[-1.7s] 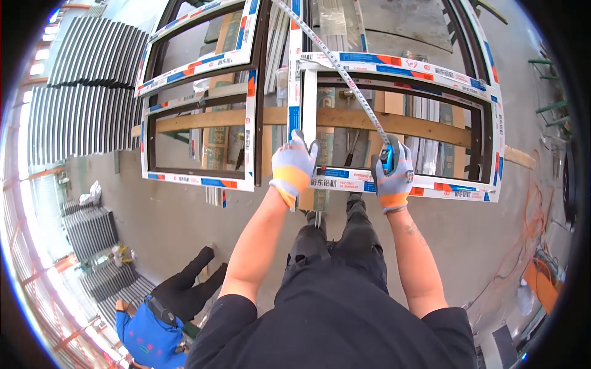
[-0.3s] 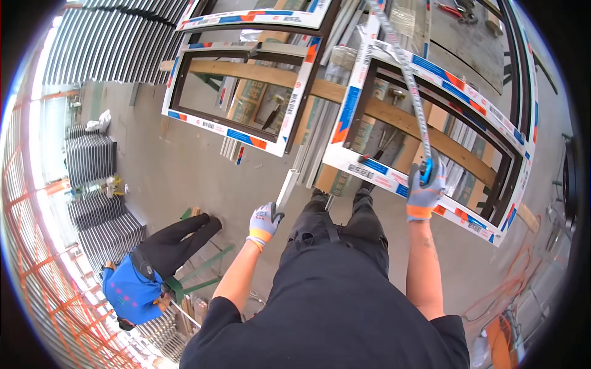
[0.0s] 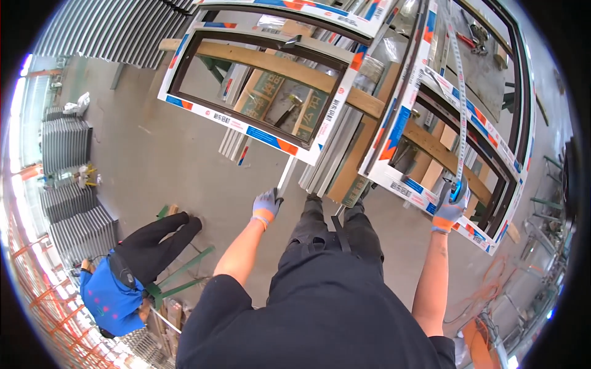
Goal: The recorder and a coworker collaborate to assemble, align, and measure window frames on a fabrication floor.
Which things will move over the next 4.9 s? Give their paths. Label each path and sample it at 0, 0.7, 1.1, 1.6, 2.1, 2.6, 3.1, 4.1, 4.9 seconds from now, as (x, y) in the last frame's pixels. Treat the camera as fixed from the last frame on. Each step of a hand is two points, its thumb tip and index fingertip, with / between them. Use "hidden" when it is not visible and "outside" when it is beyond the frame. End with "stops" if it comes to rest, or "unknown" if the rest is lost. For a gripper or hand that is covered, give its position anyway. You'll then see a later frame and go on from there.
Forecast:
blue and black tape measure: (455, 191) (465, 194) (460, 188) (459, 188) (457, 191) (459, 196) (449, 178) (435, 284) (443, 277)
white aluminum window sash: (448, 161) (448, 161) (448, 161) (448, 161) (448, 161) (448, 161) (448, 161) (463, 165) (477, 89)
left hand: (282, 200)/(274, 192) (302, 156)/(297, 147) (312, 144)/(310, 127) (328, 144)/(330, 127) (314, 148)/(309, 130) (308, 146)/(302, 138) (288, 196)/(292, 180) (428, 214)/(443, 193) (465, 115)/(471, 97)
right hand: (450, 184)/(461, 176) (460, 188)/(473, 181) (455, 184)/(466, 175) (454, 184)/(465, 175) (453, 183)/(464, 176) (453, 187)/(466, 182) (445, 176)/(461, 173) (439, 280)/(441, 274) (448, 273)/(447, 270)

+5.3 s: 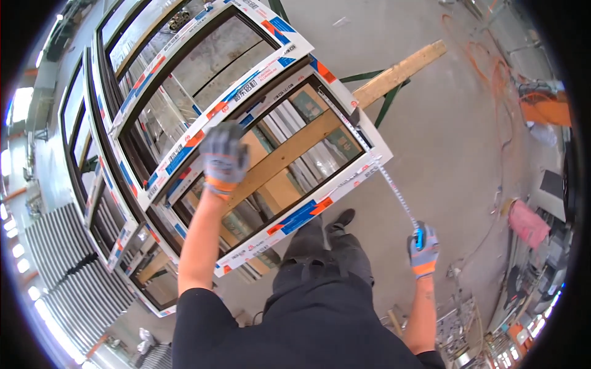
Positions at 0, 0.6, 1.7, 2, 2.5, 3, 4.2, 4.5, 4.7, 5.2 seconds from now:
blue and black tape measure: (418, 239) (417, 223) (406, 238) (352, 221) (284, 282) (268, 293) (242, 275) stops
left hand: (244, 143)/(239, 122) (243, 133)/(248, 118) (267, 135)/(275, 118) (330, 210)/(327, 201) (269, 279)/(270, 276) (263, 291)/(258, 289) (243, 274)/(241, 276) stops
right hand: (417, 239)/(423, 223) (415, 223)/(419, 207) (401, 238)/(408, 223) (344, 228)/(343, 208) (293, 221)/(282, 203) (272, 241)/(258, 223) (284, 240)/(251, 230) stops

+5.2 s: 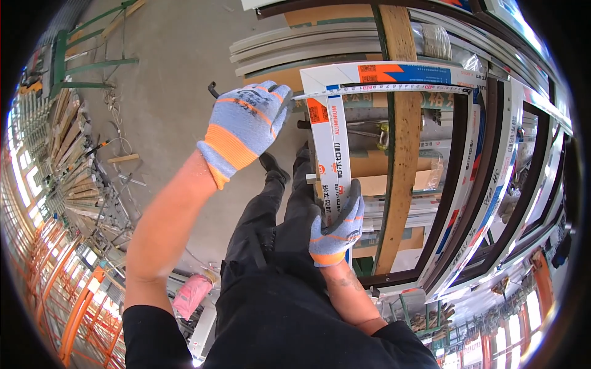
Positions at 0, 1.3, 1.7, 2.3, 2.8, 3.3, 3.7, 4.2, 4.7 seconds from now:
blue and black tape measure: (281, 103) (390, 216) (369, 171) (394, 213) (381, 213) (331, 219) (332, 276) (329, 286) (373, 281)
short aluminum glazing bead: hidden hidden hidden (316, 10) (247, 32) (262, 159) (364, 269) (372, 269) (387, 265)
left hand: (283, 108)/(281, 97) (248, 63)/(251, 52) (300, 34)/(300, 29) (312, 33)/(318, 25) (206, 43)/(216, 39) (205, 99)/(216, 91) (400, 272)/(401, 265) (386, 274)/(389, 263) (390, 272)/(396, 260)
right hand: (321, 210)/(359, 181) (389, 201)/(415, 213) (377, 184)/(400, 189) (390, 197)/(410, 202) (379, 196)/(397, 201) (313, 214)/(350, 206) (319, 275)/(341, 270) (330, 285)/(330, 274) (380, 280)/(382, 278)

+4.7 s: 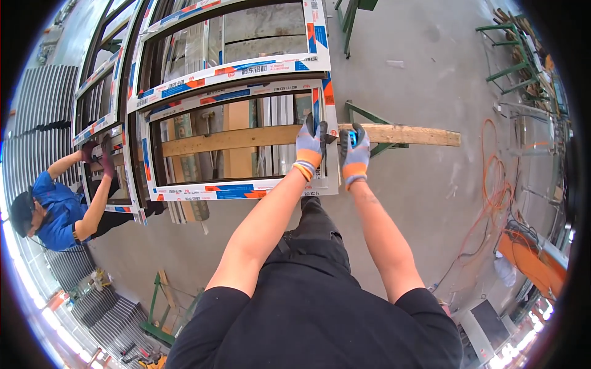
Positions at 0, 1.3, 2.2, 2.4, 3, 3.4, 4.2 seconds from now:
blue and black tape measure: (353, 138) (342, 139) (347, 136) (356, 122) hidden hidden hidden
left hand: (324, 123)/(316, 116) (318, 125)/(314, 119) (325, 132)/(321, 131) (325, 147)/(320, 149) (334, 149)/(326, 146) (326, 154)/(321, 150) (336, 159)/(319, 147)
right hand: (344, 131)/(356, 126) (333, 131)/(345, 122) (338, 133)/(350, 120) (342, 118)/(355, 109) (313, 111)/(337, 98) (312, 110)/(337, 95) (313, 106)/(333, 93)

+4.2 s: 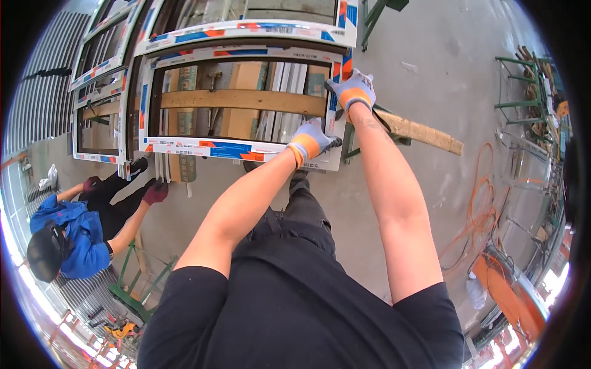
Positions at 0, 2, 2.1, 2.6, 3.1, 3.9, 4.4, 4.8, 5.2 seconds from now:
blue and black tape measure: hidden (206, 116) (206, 118) (207, 113) (211, 105) (203, 117) (159, 166) (148, 174) (161, 155)
short aluminum glazing bead: hidden hidden hidden hidden (158, 139) (178, 190) (144, 150) (143, 140) (160, 123)
left hand: (340, 140)/(326, 126) (180, 126)/(182, 124) (171, 129)/(173, 126) (154, 137)/(153, 138) (156, 142)/(158, 143) (181, 208)/(182, 205) (155, 183)/(162, 172) (153, 164)/(162, 154) (167, 153)/(168, 148)
right hand: (329, 84)/(351, 77) (211, 119)/(205, 103) (206, 120)/(200, 105) (205, 115)/(203, 101) (209, 109)/(207, 96) (201, 117)/(198, 103) (158, 166)/(153, 150) (151, 183)/(144, 157) (156, 140)/(172, 124)

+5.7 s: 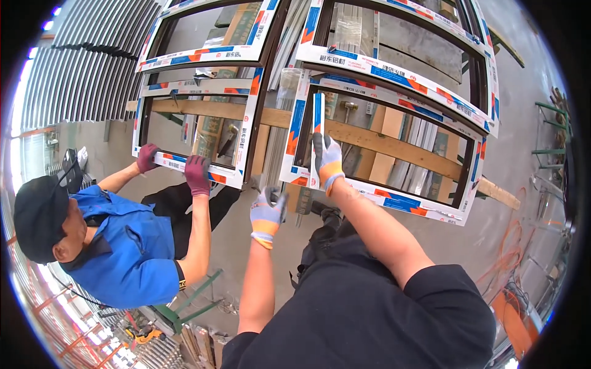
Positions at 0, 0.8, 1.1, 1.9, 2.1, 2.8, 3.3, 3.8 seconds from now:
short aluminum glazing bead: (318, 138) (313, 125) (315, 121) (346, 79) (343, 26) (324, 24) (338, 41) (312, 119)
left hand: (284, 194)/(276, 190) (290, 173)/(287, 165) (291, 171)/(289, 164) (290, 170)/(289, 166) (288, 173)/(284, 169) (288, 179)/(286, 178) (286, 176)/(285, 171) (291, 170)/(289, 165)
right hand: (312, 137)/(312, 141) (309, 119)/(320, 120) (313, 116)/(320, 123) (337, 84)/(346, 84) (334, 24)/(345, 31) (311, 16)/(327, 27) (322, 43)/(331, 49) (306, 125)/(317, 127)

